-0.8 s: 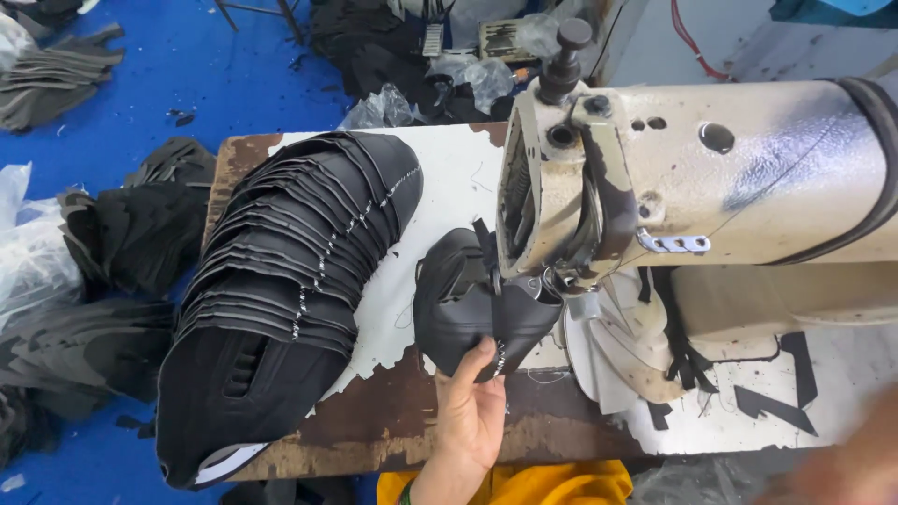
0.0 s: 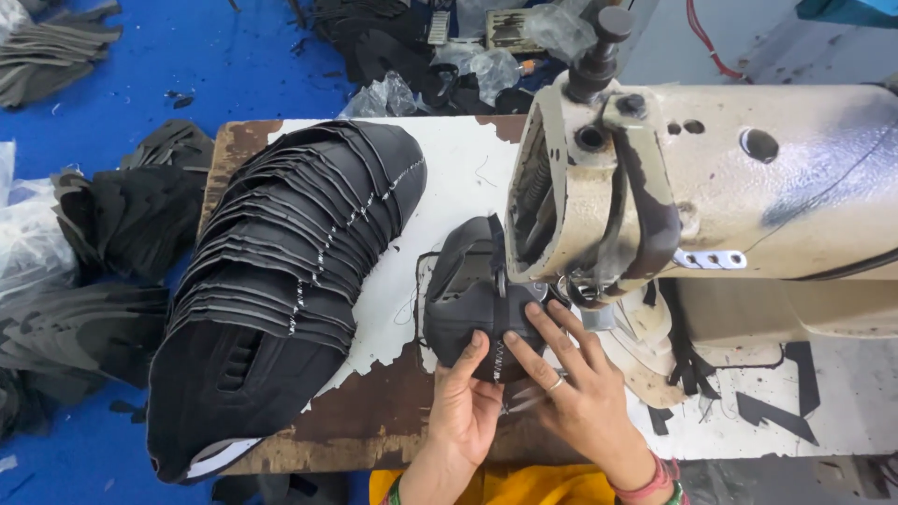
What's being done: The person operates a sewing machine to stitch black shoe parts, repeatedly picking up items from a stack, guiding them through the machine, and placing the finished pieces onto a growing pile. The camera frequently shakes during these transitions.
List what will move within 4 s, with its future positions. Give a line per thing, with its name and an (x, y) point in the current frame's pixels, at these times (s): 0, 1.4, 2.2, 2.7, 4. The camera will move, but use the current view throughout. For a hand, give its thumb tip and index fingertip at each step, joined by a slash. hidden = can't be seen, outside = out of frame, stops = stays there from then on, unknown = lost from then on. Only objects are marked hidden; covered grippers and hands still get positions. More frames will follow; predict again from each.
black shoe upper with strap: (477, 302) (475, 293) (474, 288) (473, 284) (491, 230)
left hand: (478, 339)/(478, 320) (484, 326)/(475, 303) (482, 320)/(475, 297) (486, 320)/(477, 304) (470, 442)/(470, 430)
right hand: (538, 383)/(509, 334) (547, 372)/(508, 317) (556, 360)/(527, 314) (562, 351)/(531, 307) (610, 249)/(623, 242)

